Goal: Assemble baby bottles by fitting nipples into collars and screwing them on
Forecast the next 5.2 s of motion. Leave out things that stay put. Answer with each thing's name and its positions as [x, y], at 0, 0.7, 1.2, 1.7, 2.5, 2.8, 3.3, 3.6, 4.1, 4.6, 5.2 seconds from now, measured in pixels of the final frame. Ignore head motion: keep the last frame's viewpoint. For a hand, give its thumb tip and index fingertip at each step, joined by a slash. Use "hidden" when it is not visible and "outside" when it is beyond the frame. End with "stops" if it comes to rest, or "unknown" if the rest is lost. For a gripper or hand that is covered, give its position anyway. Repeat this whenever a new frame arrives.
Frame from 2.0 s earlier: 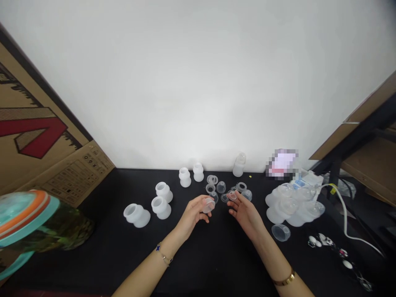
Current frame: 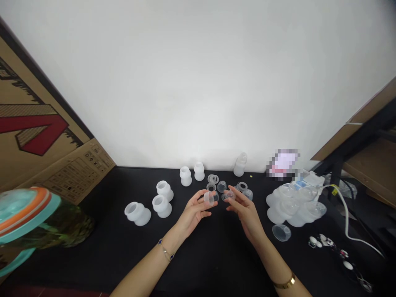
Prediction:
translucent bottle collar ring: [211, 198] [209, 198] [210, 197] [212, 203] [214, 204] [213, 205] [214, 206] [211, 205] [208, 206] [212, 210] [215, 206]
clear silicone nipple: [228, 196] [227, 197] [225, 197] [213, 203] [214, 204] [213, 205] [214, 206] [213, 207] [213, 208] [212, 210] [215, 205]
left hand: [210, 202]/[208, 192] [208, 198]/[209, 193] [210, 201]/[207, 191] [215, 208]/[213, 195] [214, 209]/[215, 198] [214, 209]/[215, 198] [213, 210]/[215, 200] [209, 210]/[213, 196] [213, 211]/[214, 199] [218, 214]/[218, 198] [215, 209]/[215, 203]
right hand: [229, 198]/[229, 186] [231, 194]/[226, 196] [228, 198]/[226, 188] [225, 198]/[216, 195] [223, 201]/[215, 201] [222, 201]/[214, 201] [217, 207]/[211, 200] [212, 217]/[210, 199] [211, 224]/[206, 205] [217, 207]/[211, 204] [218, 206]/[215, 203]

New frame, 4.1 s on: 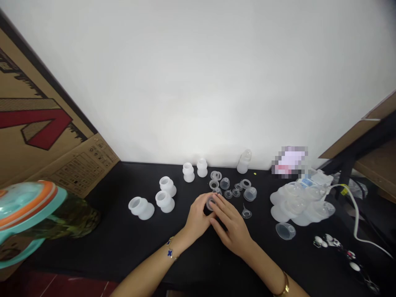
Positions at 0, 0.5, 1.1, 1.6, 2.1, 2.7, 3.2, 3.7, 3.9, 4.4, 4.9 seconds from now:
translucent bottle collar ring: [211, 203] [215, 207] [218, 203] [219, 201] [218, 202] [222, 201] [220, 202] stops
clear silicone nipple: [216, 205] [215, 207] [218, 202] [219, 200] [218, 201] [222, 200] hidden hidden hidden hidden hidden
left hand: [216, 207]/[217, 195] [221, 210]/[222, 195] [218, 205]/[218, 200] [217, 204]/[217, 198] [215, 205]/[218, 194] [217, 206]/[218, 196] [215, 204]/[216, 199] [215, 207]/[216, 207] [215, 207]/[215, 209] [214, 208]/[213, 212] [214, 209]/[212, 213]
right hand: [214, 221]/[209, 202] [220, 203]/[214, 201] [221, 202]/[218, 200] [219, 204]/[216, 202] [221, 204]/[217, 201] [221, 203]/[217, 204] [220, 205]/[216, 202] [218, 206]/[215, 206] [218, 207]/[215, 207] [217, 208]/[216, 208] [217, 209]/[218, 211]

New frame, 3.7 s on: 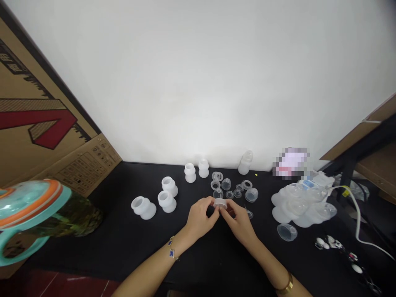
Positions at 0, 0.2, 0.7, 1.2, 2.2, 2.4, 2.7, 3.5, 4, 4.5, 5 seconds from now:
left hand: [217, 207]/[218, 208] [216, 208]/[217, 209] [216, 209]/[215, 212] [216, 209]/[214, 213] [215, 210]/[212, 215] stops
right hand: [220, 206]/[217, 207] [219, 207]/[217, 208] [219, 208]/[218, 209] [219, 209]/[219, 211] [219, 209]/[222, 214] [220, 210]/[222, 215] [219, 209]/[223, 215] stops

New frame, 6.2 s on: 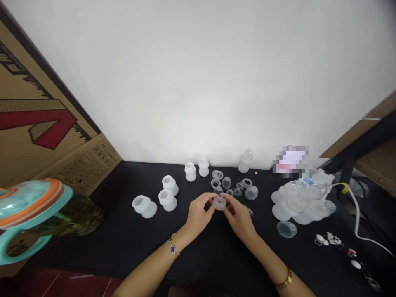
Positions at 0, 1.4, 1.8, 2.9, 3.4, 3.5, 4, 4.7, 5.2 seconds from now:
left hand: [216, 201]/[219, 197] [214, 195]/[212, 205] [218, 198]/[218, 197] [218, 204]/[218, 201] [217, 204]/[217, 202] [216, 204]/[216, 203] [216, 203]/[217, 201] [217, 200]/[217, 198] [218, 201]/[218, 196]
right hand: [224, 206]/[220, 196] [221, 203]/[217, 201] [225, 199]/[225, 201] [223, 203]/[223, 204] [222, 204]/[222, 205] [222, 204]/[222, 206] [222, 204]/[221, 206] [222, 203]/[220, 203] [223, 202]/[223, 202]

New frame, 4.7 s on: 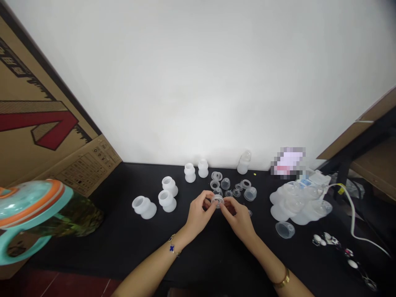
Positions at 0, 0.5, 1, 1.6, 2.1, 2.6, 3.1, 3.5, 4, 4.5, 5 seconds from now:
left hand: [216, 201]/[216, 199] [217, 202]/[218, 197] [218, 202]/[217, 201] [219, 203]/[220, 206] [219, 204]/[219, 209] [218, 206]/[216, 211] [218, 206]/[216, 211] [218, 206]/[214, 214] stops

